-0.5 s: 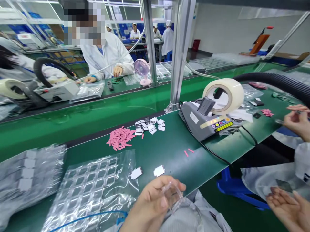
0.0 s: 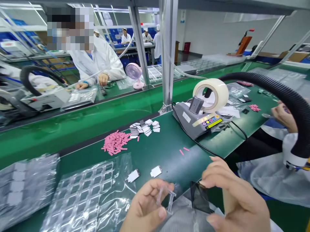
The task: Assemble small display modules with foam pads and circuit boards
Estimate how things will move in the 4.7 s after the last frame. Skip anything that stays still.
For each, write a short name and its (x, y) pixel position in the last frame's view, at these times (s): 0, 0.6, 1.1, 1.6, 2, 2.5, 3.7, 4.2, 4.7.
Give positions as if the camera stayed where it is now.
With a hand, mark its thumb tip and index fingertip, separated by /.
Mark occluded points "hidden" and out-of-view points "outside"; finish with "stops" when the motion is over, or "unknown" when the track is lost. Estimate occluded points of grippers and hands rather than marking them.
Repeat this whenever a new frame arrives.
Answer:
clear plastic display frame: (166, 200) (158, 204) (155, 202) (154, 200) (154, 185) hidden (158, 202) (140, 203) (132, 196)
dark LCD glass panel: (200, 197) (175, 201) (159, 197) (157, 197) (154, 185) hidden (158, 203) (140, 204) (132, 196)
pink foam strip: (182, 152) (182, 152) (182, 152) (182, 152) (182, 152) (180, 154) hidden (137, 193) (127, 188)
left hand: (164, 207)/(166, 187) (164, 215)/(156, 195) (159, 205)/(145, 200) (161, 204)/(145, 199) (149, 190)/(152, 179) unknown
right hand: (209, 223)/(206, 191) (181, 225)/(185, 198) (161, 205)/(175, 201) (160, 203)/(173, 196) (167, 176)/(175, 169) (179, 155)/(183, 159) (168, 179)/(165, 193) (151, 143)/(152, 143) (152, 135)/(154, 131)

